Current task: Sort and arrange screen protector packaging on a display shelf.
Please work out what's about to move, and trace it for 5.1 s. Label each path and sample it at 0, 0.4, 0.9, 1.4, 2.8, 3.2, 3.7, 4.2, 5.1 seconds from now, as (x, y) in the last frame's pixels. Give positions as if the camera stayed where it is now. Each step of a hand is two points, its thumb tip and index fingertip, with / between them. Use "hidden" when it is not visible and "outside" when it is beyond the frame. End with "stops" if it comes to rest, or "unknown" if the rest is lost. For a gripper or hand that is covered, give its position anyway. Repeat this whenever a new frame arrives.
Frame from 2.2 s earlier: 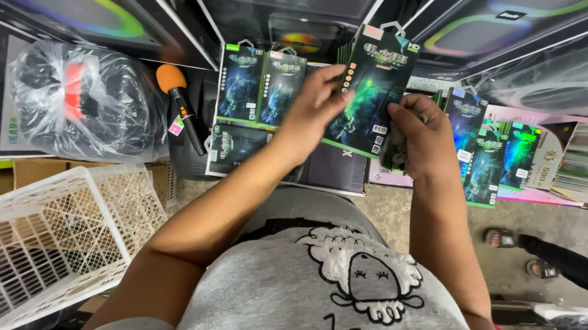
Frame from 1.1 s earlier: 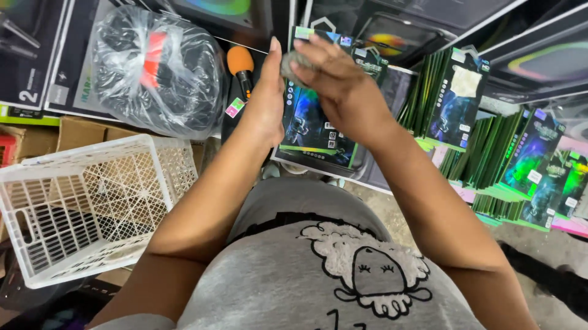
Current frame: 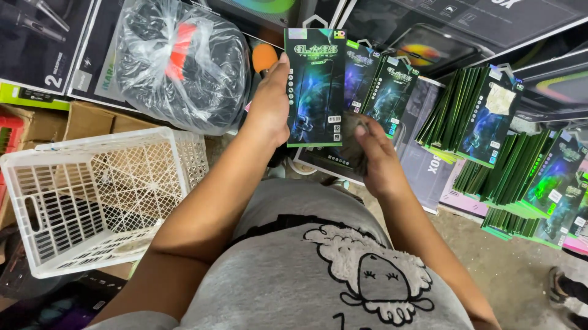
gray wiping cloth: (354, 138) (340, 141) (368, 63) (316, 114) (420, 204) (418, 195) (464, 173) (471, 162) (513, 91)
black-green screen protector package: (315, 88) (313, 89) (325, 122) (338, 119) (425, 176) (423, 177) (441, 188) stops
screen protector package with large beige label: (489, 118) (489, 118) (489, 118) (489, 118) (489, 118) (489, 118) (489, 118) (486, 110) (419, 132)
left hand: (281, 58)/(297, 57) (311, 72)/(313, 57) (296, 78)/(358, 87) (306, 80)/(345, 90) (358, 159)/(348, 160) (370, 166)/(360, 170) (389, 128)/(386, 120) (417, 136)/(421, 106) (379, 133)/(393, 100)
right hand: (361, 130)/(350, 117) (325, 147)/(337, 129) (388, 85)/(374, 58) (338, 131)/(319, 120) (424, 194)/(432, 190) (418, 187)/(424, 181) (471, 174)/(470, 160) (456, 152)/(471, 138) (503, 113)/(574, 51)

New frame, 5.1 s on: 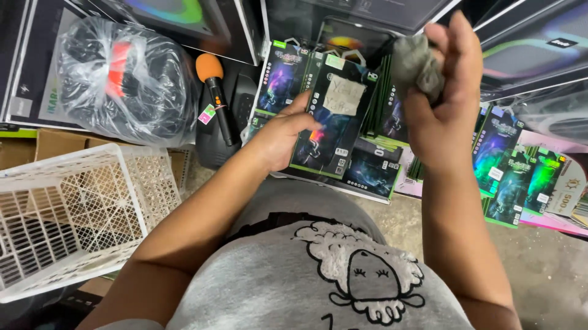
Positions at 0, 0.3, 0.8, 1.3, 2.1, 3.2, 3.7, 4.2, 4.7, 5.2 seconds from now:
gray wiping cloth: (416, 67) (311, 68) (281, 119) (265, 155) (322, 152) (275, 86) (271, 155) (373, 165) (384, 201) (377, 187)
screen protector package with large beige label: (331, 117) (311, 129) (291, 108) (286, 100) (282, 85) (296, 126) (286, 101) (325, 106) (357, 167) (353, 164)
left hand: (316, 125)/(328, 91) (300, 130)/(315, 94) (251, 74)/(301, 80) (265, 71)/(296, 80) (239, 68)/(253, 51) (275, 79)/(314, 90) (252, 66)/(311, 67) (286, 74)/(299, 69) (308, 148)/(309, 137) (323, 160)/(320, 155)
right hand: (414, 90)/(457, 21) (336, 94)/(309, 68) (303, 143)/(277, 124) (292, 172)/(267, 162) (317, 138)/(319, 114) (294, 110)/(274, 81) (294, 167)/(267, 152) (354, 156)/(360, 147) (386, 190)/(387, 183) (375, 179)/(390, 163)

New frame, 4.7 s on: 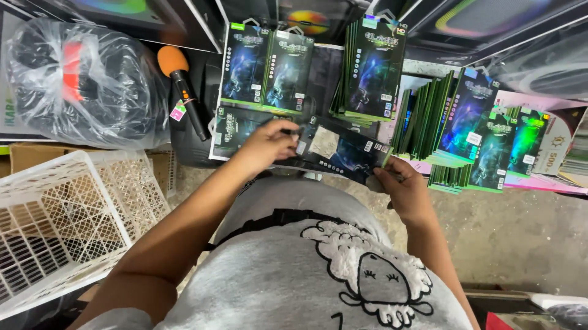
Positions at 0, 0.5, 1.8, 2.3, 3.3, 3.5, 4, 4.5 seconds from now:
gray wiping cloth: (377, 182) (369, 168) (380, 137) (343, 123) (234, 63) (227, 74) (210, 143) (305, 125)
screen protector package with large beige label: (345, 150) (342, 148) (319, 157) stops
black-green screen protector package: (377, 70) (377, 70) (372, 59) (273, 91) (256, 111) (255, 110) (222, 82) (212, 75)
left hand: (294, 138)/(294, 127) (310, 149)/(308, 143) (338, 112)/(332, 82) (234, 59)/(300, 63) (238, 76)/(281, 91) (236, 79)/(272, 86) (204, 50)/(261, 61) (185, 45)/(236, 48)
right hand: (378, 170)/(378, 163) (366, 160)/(380, 142) (385, 117)/(396, 99) (343, 124)/(340, 98) (274, 89)/(239, 60) (265, 102)/(230, 79) (250, 158)/(215, 153) (323, 105)/(296, 101)

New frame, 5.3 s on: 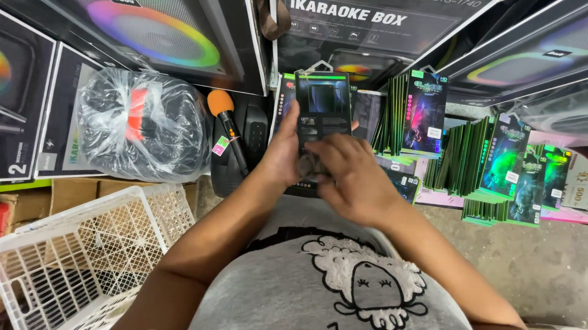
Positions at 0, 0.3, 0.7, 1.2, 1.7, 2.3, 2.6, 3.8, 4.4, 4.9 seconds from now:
gray wiping cloth: (311, 166) (342, 78) (317, 90) (294, 152) (352, 179) (412, 202) (398, 205) (437, 137) (438, 148) (411, 114)
black-green screen protector package: (323, 124) (334, 140) (327, 138) (312, 112) (308, 108) (378, 169) (374, 180) (391, 179) stops
screen protector package with small white sticker: (424, 114) (424, 114) (424, 114) (424, 114) (424, 114) (424, 114) (424, 114) (454, 98) (454, 98) (358, 119)
left hand: (296, 101)/(343, 115) (302, 106)/(356, 125) (296, 103)/(344, 119) (273, 87)/(330, 90) (280, 88)/(301, 73) (332, 155)/(330, 143) (335, 170)/(329, 150) (412, 117)/(385, 101) (385, 108)/(386, 98) (333, 118)/(334, 97)
right hand: (319, 183)/(311, 146) (365, 93)/(353, 59) (339, 106)/(319, 85) (320, 163)/(297, 150) (343, 191)/(346, 153) (405, 196)/(410, 178) (398, 198)/(408, 183) (442, 125)/(439, 111) (434, 133)/(435, 112) (427, 102)/(414, 99)

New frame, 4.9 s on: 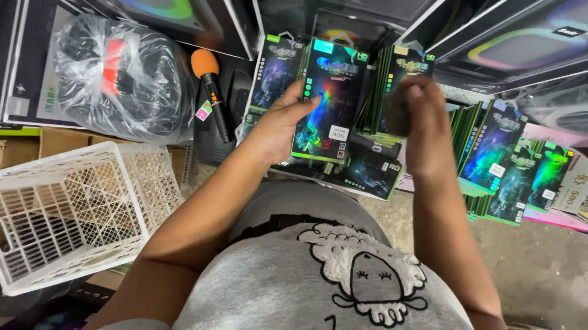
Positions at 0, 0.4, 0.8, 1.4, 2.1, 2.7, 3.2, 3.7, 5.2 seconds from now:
gray wiping cloth: (399, 105) (318, 89) (294, 132) (324, 139) (301, 103) (276, 64) (278, 122) (334, 165) (423, 164)
screen protector package with small white sticker: (329, 101) (317, 140) (296, 110) (250, 83) (232, 85) (264, 120) (280, 101) (319, 94) (462, 96)
left hand: (317, 101)/(323, 79) (316, 113)/(327, 108) (277, 95)/(304, 100) (229, 72)/(252, 70) (216, 60)/(264, 71) (266, 77)/(317, 99) (262, 69)/(317, 88) (293, 62)/(322, 80) (408, 77)/(419, 98)
right hand: (416, 93)/(403, 89) (336, 100)/(319, 81) (312, 144)/(289, 131) (333, 138)/(321, 127) (262, 142)/(258, 117) (310, 76)/(285, 46) (299, 130)/(275, 116) (336, 158)/(336, 140) (440, 123)/(422, 129)

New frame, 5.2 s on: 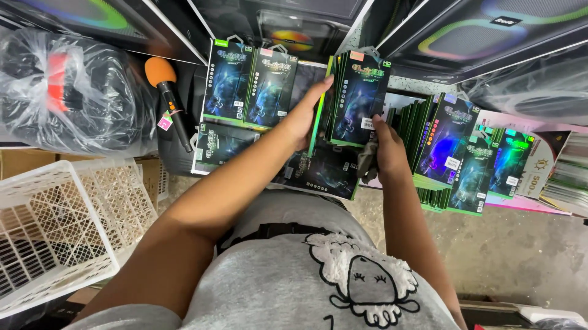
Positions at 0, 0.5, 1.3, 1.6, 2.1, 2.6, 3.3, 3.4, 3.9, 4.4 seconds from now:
gray wiping cloth: (367, 159) (365, 162) (365, 158) (368, 154) (376, 155) (356, 108) (251, 81) (251, 68) (220, 134) (273, 137)
screen protector package with small white sticker: (321, 105) (307, 103) (308, 95) (303, 95) stops
screen protector package with small white sticker: (361, 98) (361, 98) (361, 98) (357, 96) (364, 88) (283, 104) (269, 123) (263, 120) (222, 99) (208, 99)
left hand: (330, 77)/(350, 96) (311, 93)/(279, 68) (315, 101)/(305, 82) (328, 94)/(318, 80) (338, 106)/(333, 85) (281, 100)/(285, 75) (232, 79)/(274, 88) (218, 80)/(268, 81) (184, 70)/(228, 80) (165, 69)/(219, 69)
right hand: (377, 119)/(365, 125) (376, 123)/(373, 120) (367, 123)/(381, 111) (363, 125)/(381, 111) (381, 119)/(386, 107) (382, 98)/(370, 85) (260, 114)/(232, 77) (261, 118)/(228, 86) (238, 178)/(198, 158) (276, 128)/(263, 129)

